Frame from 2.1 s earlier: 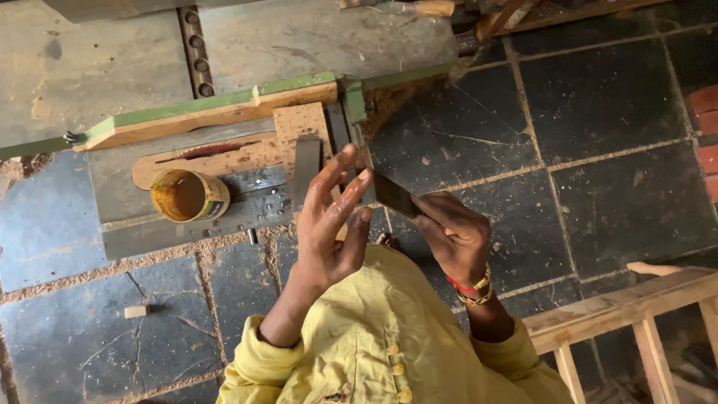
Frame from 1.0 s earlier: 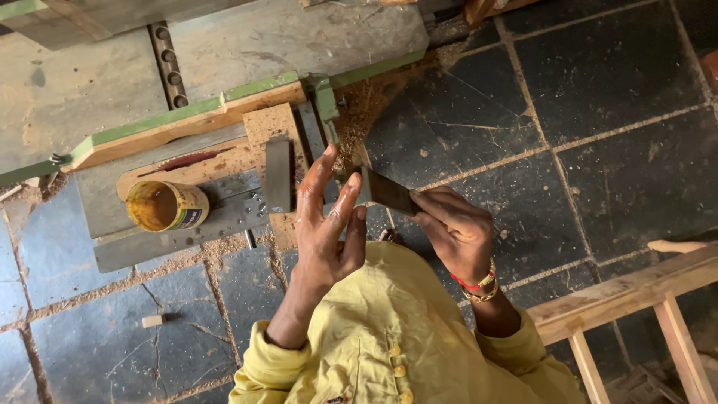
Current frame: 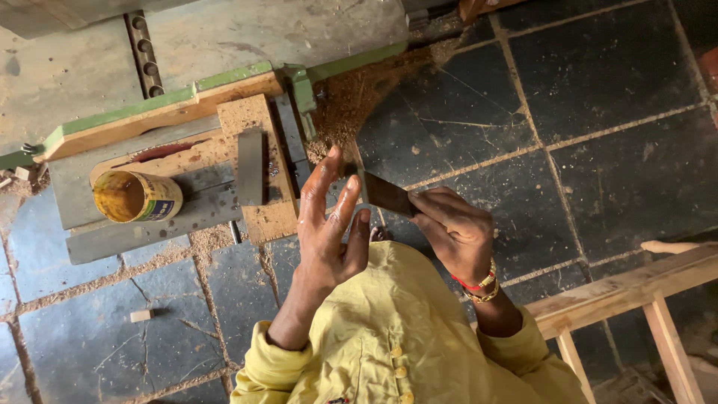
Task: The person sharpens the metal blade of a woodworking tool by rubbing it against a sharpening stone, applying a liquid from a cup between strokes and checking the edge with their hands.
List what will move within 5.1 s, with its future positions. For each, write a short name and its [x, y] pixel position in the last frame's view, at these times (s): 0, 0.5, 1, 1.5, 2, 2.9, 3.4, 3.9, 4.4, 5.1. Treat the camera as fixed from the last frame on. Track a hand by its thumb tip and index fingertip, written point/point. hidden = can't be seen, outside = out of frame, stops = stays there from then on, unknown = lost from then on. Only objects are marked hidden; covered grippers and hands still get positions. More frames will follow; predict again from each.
wide chisel with light wooden handle: [408, 203] [418, 208] [422, 222] [423, 226] [422, 225] [430, 218] [432, 166] [419, 93] [403, 77] [412, 96]
left hand: [360, 207]/[359, 177] [367, 206]/[371, 171] [374, 234]/[403, 184] [374, 218]/[401, 181] [363, 208]/[396, 173] [374, 187]/[394, 163] [383, 133]/[401, 114] [351, 69]/[358, 61] [378, 76]/[352, 51] [395, 98]/[363, 95]
right hand: [420, 214]/[417, 193] [432, 217]/[427, 199] [431, 228]/[426, 210] [433, 229]/[430, 213] [431, 230]/[430, 214] [437, 225]/[435, 207] [439, 177]/[438, 155] [430, 99]/[423, 92] [413, 80]/[406, 75] [418, 92]/[408, 93]

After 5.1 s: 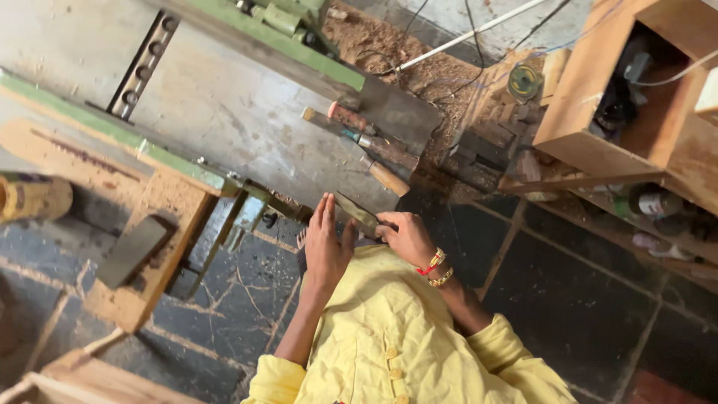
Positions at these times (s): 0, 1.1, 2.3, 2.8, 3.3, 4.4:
wide chisel with light wooden handle: [374, 224] [380, 224] [383, 224] [366, 216] [359, 206] [371, 183]
wide chisel with teal neck and dark handle: [358, 137] [358, 137] [358, 137] [358, 137] [358, 137] [389, 141]
left hand: [351, 222]/[329, 195] [354, 212]/[315, 191] [325, 215]/[354, 185] [336, 208]/[340, 202] [335, 192]/[340, 199] [289, 306]/[298, 298]
right hand: [380, 228]/[375, 217] [389, 230]/[382, 222] [395, 229]/[384, 215] [374, 217]/[367, 218] [368, 214]/[365, 199] [410, 152]/[414, 133]

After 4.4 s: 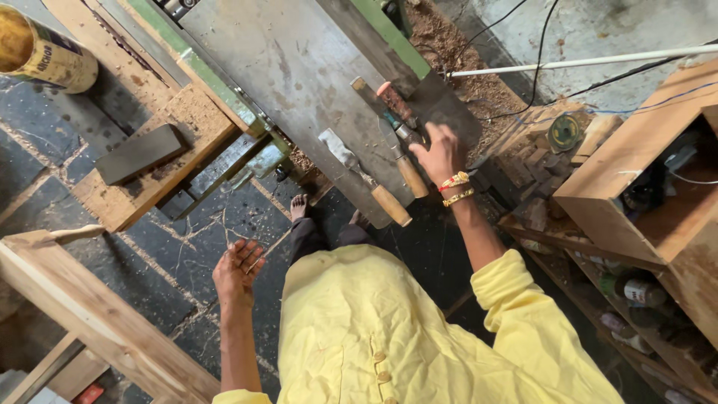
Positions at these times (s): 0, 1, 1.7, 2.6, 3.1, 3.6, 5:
wide chisel with teal neck and dark handle: [396, 122] [423, 71] [253, 149] [153, 137] [131, 169] [116, 207] [58, 267]
left hand: [229, 247]/[242, 242] [167, 244]/[184, 235] [53, 124]/[53, 97] outside outside outside outside
right hand: [412, 144]/[425, 126] [430, 106]/[446, 80] [245, 178]/[247, 157] [146, 180]/[161, 149] [121, 214]/[138, 190] [153, 250]/[129, 249] [116, 296]/[78, 305]

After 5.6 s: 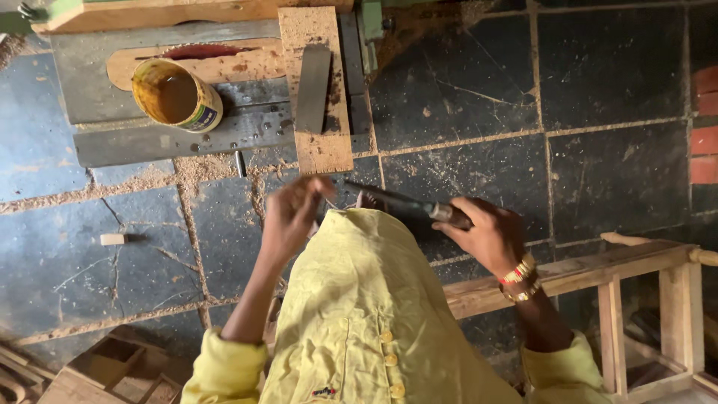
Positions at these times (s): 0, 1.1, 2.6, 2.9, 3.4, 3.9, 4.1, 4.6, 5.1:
wide chisel with teal neck and dark handle: [420, 206] [433, 185] [380, 138] [245, 108] [240, 93] [388, 133] [387, 142] [389, 139] [385, 116]
grey rectangular sharpening stone: [313, 89] [321, 111] [321, 91] stops
left hand: [317, 188]/[324, 191] [309, 125]/[310, 134] [340, 161]/[323, 137] [281, 200]/[265, 181] [240, 218]/[226, 205] [374, 148]/[365, 116] [402, 133]/[395, 101] [406, 108]/[401, 96] [412, 94]/[393, 99]
right hand: [438, 225]/[453, 204] [440, 224]/[437, 201] [407, 201]/[415, 157] [288, 136]/[277, 105] [270, 101]/[269, 96] [417, 179]/[420, 150] [414, 178]/[413, 155] [415, 165]/[403, 133] [404, 153]/[396, 125]

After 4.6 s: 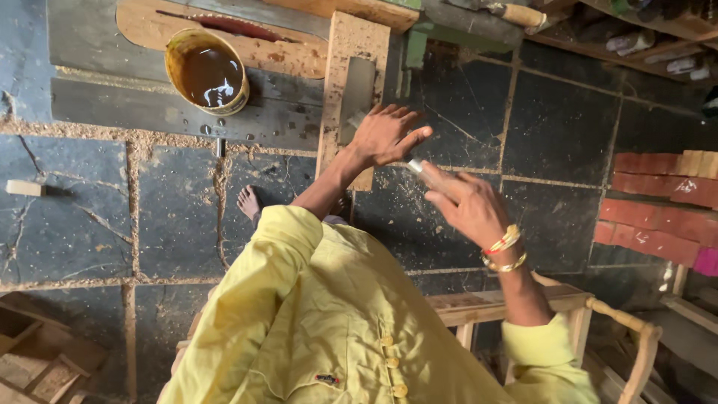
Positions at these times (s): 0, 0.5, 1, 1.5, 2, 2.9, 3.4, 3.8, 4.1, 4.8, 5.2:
wide chisel with teal neck and dark handle: [403, 158] [404, 133] [402, 133] [402, 165] [402, 201] [402, 203] [408, 170] [397, 169] [404, 200] [410, 160] [406, 167]
left hand: [428, 133]/[418, 114] [436, 119]/[408, 114] [437, 125]/[415, 97] [437, 147]/[423, 122] [414, 188]/[385, 196] [416, 187]/[390, 191] [422, 155]/[394, 163] [413, 156]/[393, 160] [423, 186]/[397, 190] [428, 143]/[404, 146] [423, 145]/[395, 152]
right hand: [428, 196]/[426, 161] [421, 180]/[419, 150] [423, 174]/[421, 143] [423, 205]/[416, 173] [426, 231]/[418, 202] [426, 226]/[420, 196] [437, 214]/[428, 182] [422, 207]/[421, 178] [420, 236]/[418, 203] [428, 204]/[426, 175] [429, 195]/[425, 166]

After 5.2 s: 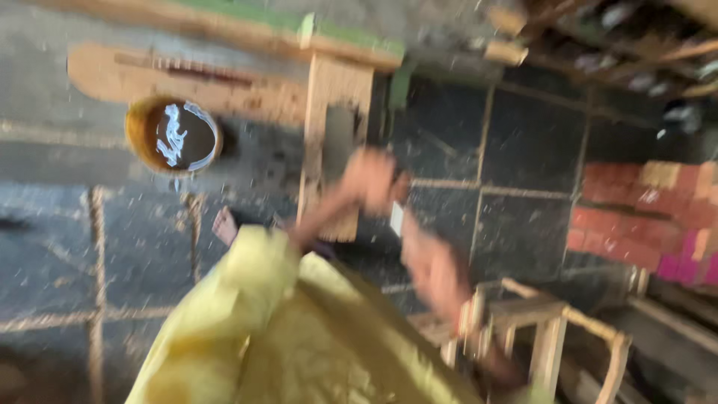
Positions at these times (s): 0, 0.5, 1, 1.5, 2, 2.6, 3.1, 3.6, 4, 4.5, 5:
wide chisel with teal neck and dark handle: [392, 204] [383, 246] [391, 223] [382, 173] [389, 209] [390, 187] [391, 177] [383, 237] [395, 246] [382, 192] [378, 174]
left hand: [408, 181]/[380, 184] [400, 224]/[375, 229] [402, 207]/[375, 212] [399, 151]/[375, 157] [405, 189]/[376, 195] [405, 162]/[376, 170] [407, 150]/[383, 159] [400, 201]/[376, 205] [412, 208]/[385, 209] [391, 169]/[366, 177] [396, 170]/[371, 171]
right hand: [415, 239]/[412, 210] [400, 265]/[400, 234] [414, 261]/[408, 228] [404, 227]/[402, 196] [410, 238]/[409, 219] [414, 232]/[408, 200] [410, 226]/[409, 197] [405, 264]/[404, 233] [412, 274]/[409, 245] [408, 232]/[401, 202] [396, 216]/[395, 188]

